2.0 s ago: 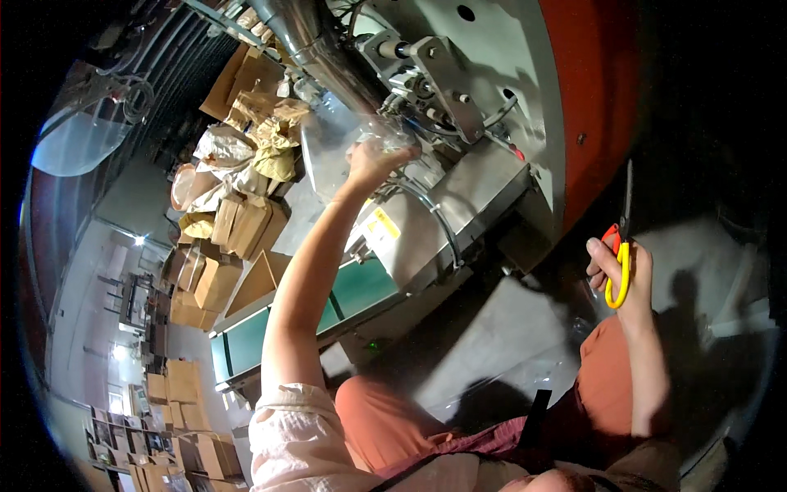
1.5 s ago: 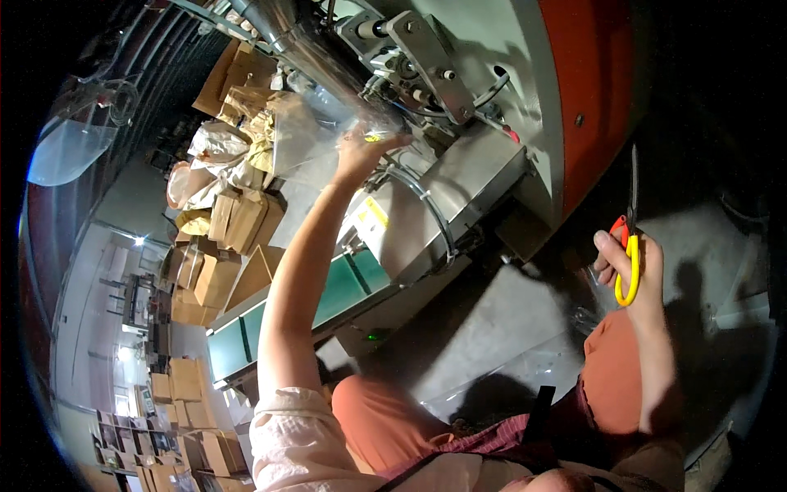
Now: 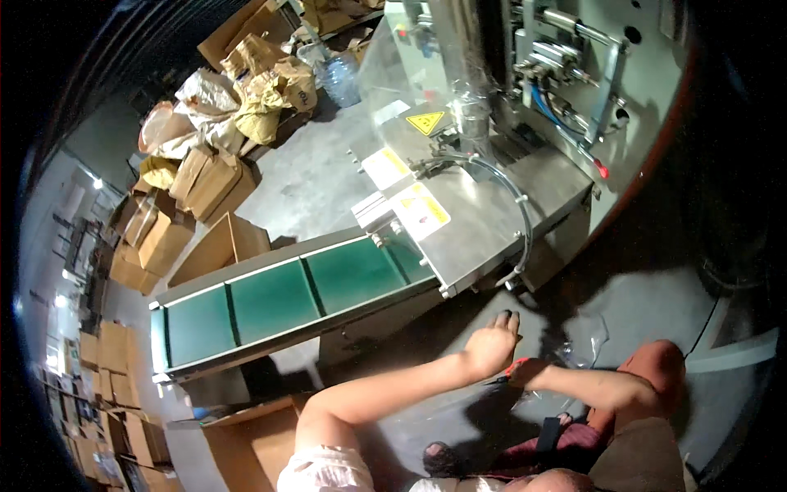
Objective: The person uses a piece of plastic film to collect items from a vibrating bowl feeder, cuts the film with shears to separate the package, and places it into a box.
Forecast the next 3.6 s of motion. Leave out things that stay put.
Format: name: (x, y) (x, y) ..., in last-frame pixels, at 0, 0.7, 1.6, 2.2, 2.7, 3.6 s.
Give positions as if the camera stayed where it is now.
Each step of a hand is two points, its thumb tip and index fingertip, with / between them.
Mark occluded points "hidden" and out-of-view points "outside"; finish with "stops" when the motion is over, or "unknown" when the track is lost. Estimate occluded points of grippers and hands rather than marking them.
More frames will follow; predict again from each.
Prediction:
scissors with red and yellow handles: (512, 370) (409, 319) (429, 321) (446, 322) stops
long piece of clear plastic film: (471, 113) hidden hidden hidden (519, 210) (508, 264)
left hand: (513, 344)/(515, 319) (494, 252)/(490, 233) (489, 207)/(472, 174) (478, 224)/(480, 202) (500, 235)/(496, 199) (446, 337)/(459, 333)
right hand: (516, 384)/(514, 379) (430, 312)/(427, 292) (566, 149)/(561, 140) (502, 197)/(506, 191) (454, 268)/(453, 266) (571, 164)/(570, 138)

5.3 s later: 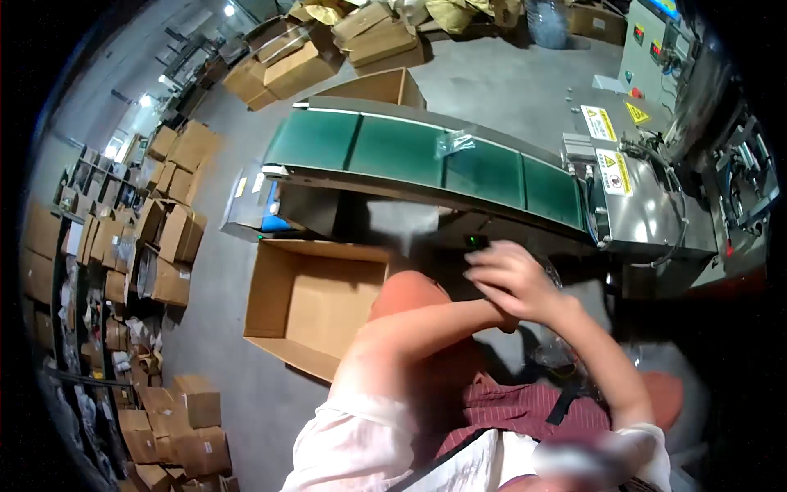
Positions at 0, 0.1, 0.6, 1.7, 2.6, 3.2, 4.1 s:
long piece of clear plastic film: (550, 280) (542, 286) (528, 251) (526, 241) (539, 223) (543, 206) (543, 230)
left hand: (514, 314)/(520, 305) (506, 316)/(504, 312) (536, 321)/(539, 286) (545, 279)/(551, 287) (516, 185)/(531, 183) (531, 178)/(558, 181) (566, 221)/(566, 216)
right hand: (481, 278)/(472, 267) (564, 293)/(561, 286) (533, 318)/(541, 279) (589, 303)/(571, 259) (589, 272)/(578, 268) (592, 262)/(585, 261) (586, 268)/(575, 262)

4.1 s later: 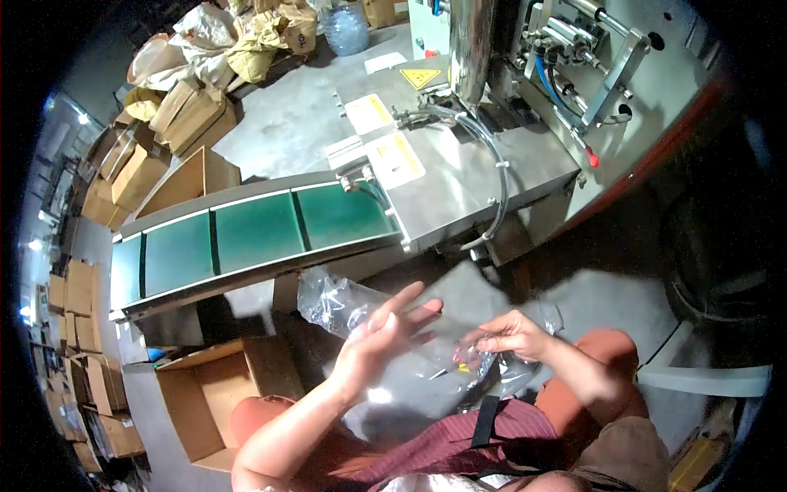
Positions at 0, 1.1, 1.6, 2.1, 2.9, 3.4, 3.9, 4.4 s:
scissors with red and yellow handles: (459, 367) hidden (471, 365) (484, 364) (513, 360) (523, 93) (491, 88) (497, 91)
long piece of clear plastic film: (387, 322) (397, 302) (401, 296) (388, 297) (385, 302) (401, 294) stops
left hand: (396, 318)/(420, 290) (451, 364)/(465, 348) (451, 359)/(467, 347) (442, 381)/(459, 365) (420, 369)/(446, 353) (436, 362)/(460, 345) (439, 374)/(469, 355) (441, 375)/(471, 357)
right hand: (484, 345)/(466, 340) (471, 372)/(461, 368) (475, 353)/(465, 350) (468, 370)/(455, 360) (527, 368)/(523, 343) (576, 137)/(561, 78) (535, 119)/(521, 68) (534, 120)/(522, 70)

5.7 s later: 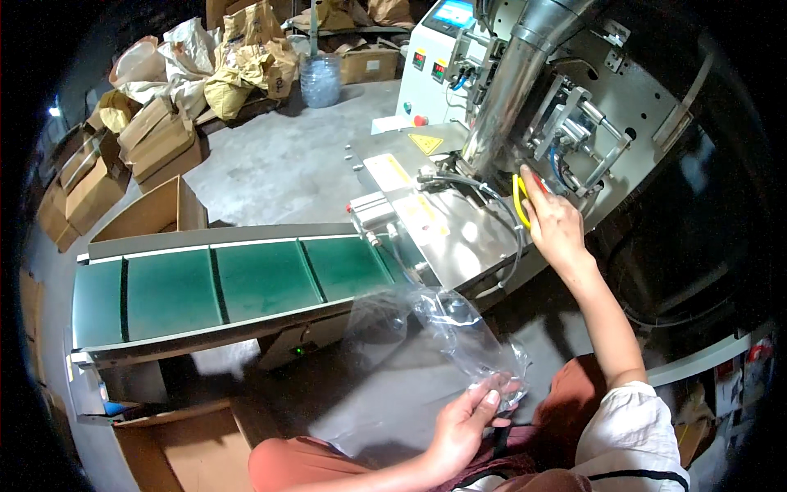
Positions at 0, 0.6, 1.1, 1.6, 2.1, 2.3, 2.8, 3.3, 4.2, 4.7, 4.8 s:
scissors with red and yellow handles: (524, 188) (528, 181) (525, 188) (526, 195) (523, 195) (516, 199) (513, 204) (507, 207) (500, 200) (523, 188) (516, 199)
long piece of clear plastic film: (443, 330) (451, 329) (457, 329) (459, 331) (458, 331) (458, 332) (456, 331) (454, 331) (459, 333) stops
right hand: (531, 204)/(528, 167) (532, 201)/(528, 164) (532, 205)/(525, 171) (546, 215)/(529, 180) (542, 216)/(523, 182) (538, 219)/(518, 188) (537, 226)/(516, 197) (525, 224)/(513, 198) (515, 212)/(506, 193) (536, 210)/(527, 184) (535, 217)/(524, 191)

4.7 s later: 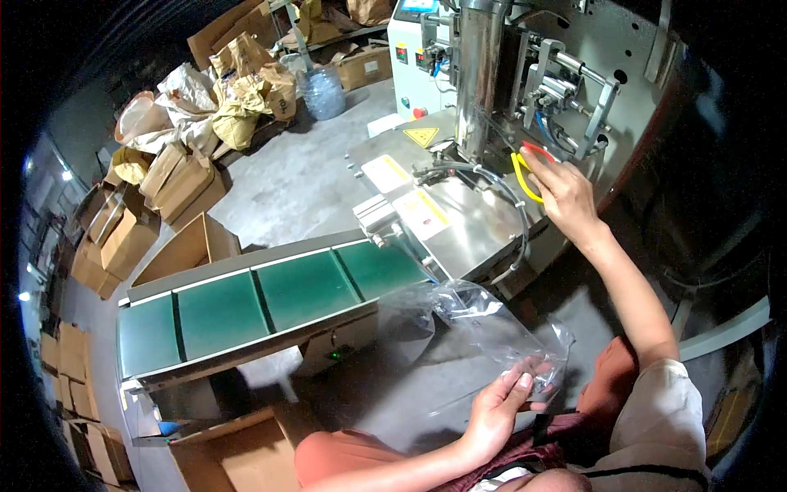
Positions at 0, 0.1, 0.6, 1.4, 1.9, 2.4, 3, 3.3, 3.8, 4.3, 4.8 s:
scissors with red and yellow handles: (523, 161) (518, 173) (527, 163) (526, 173) (511, 174) (505, 174) (514, 156) (515, 158) (526, 159) (517, 156) (526, 148)
right hand: (541, 181)/(525, 156) (543, 189)/(524, 164) (553, 188)/(528, 161) (552, 190)/(529, 165) (534, 192)/(518, 171) (524, 188)/(515, 170) (529, 177)/(522, 158) (531, 173)/(526, 153) (541, 179)/(533, 160) (530, 174)/(524, 160) (538, 169)/(531, 151)

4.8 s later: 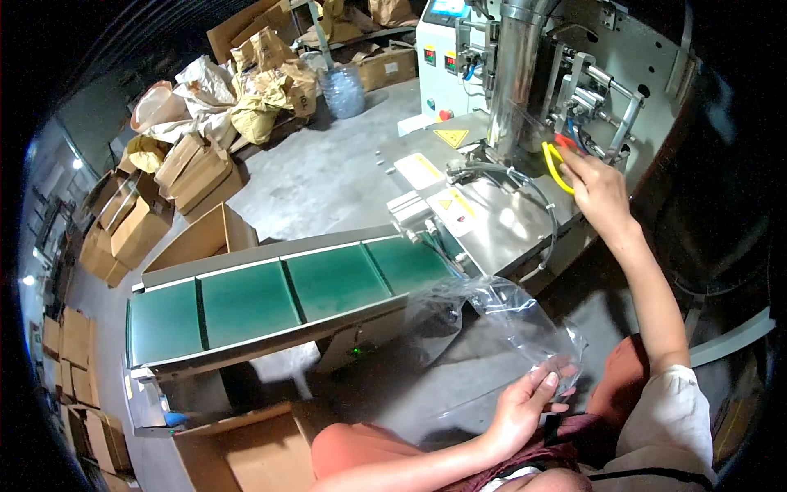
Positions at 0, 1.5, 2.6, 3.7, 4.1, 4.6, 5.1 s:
scissors with red and yellow handles: (555, 154) (549, 171) (569, 310) (529, 467) (633, 446) outside outside
long piece of clear plastic film: hidden (506, 324) (500, 328) (577, 334) outside outside outside
right hand: (565, 174)/(559, 156) (572, 188)/(557, 170) (559, 343)/(569, 318) (539, 457)/(533, 449) (623, 450)/(622, 457) unknown

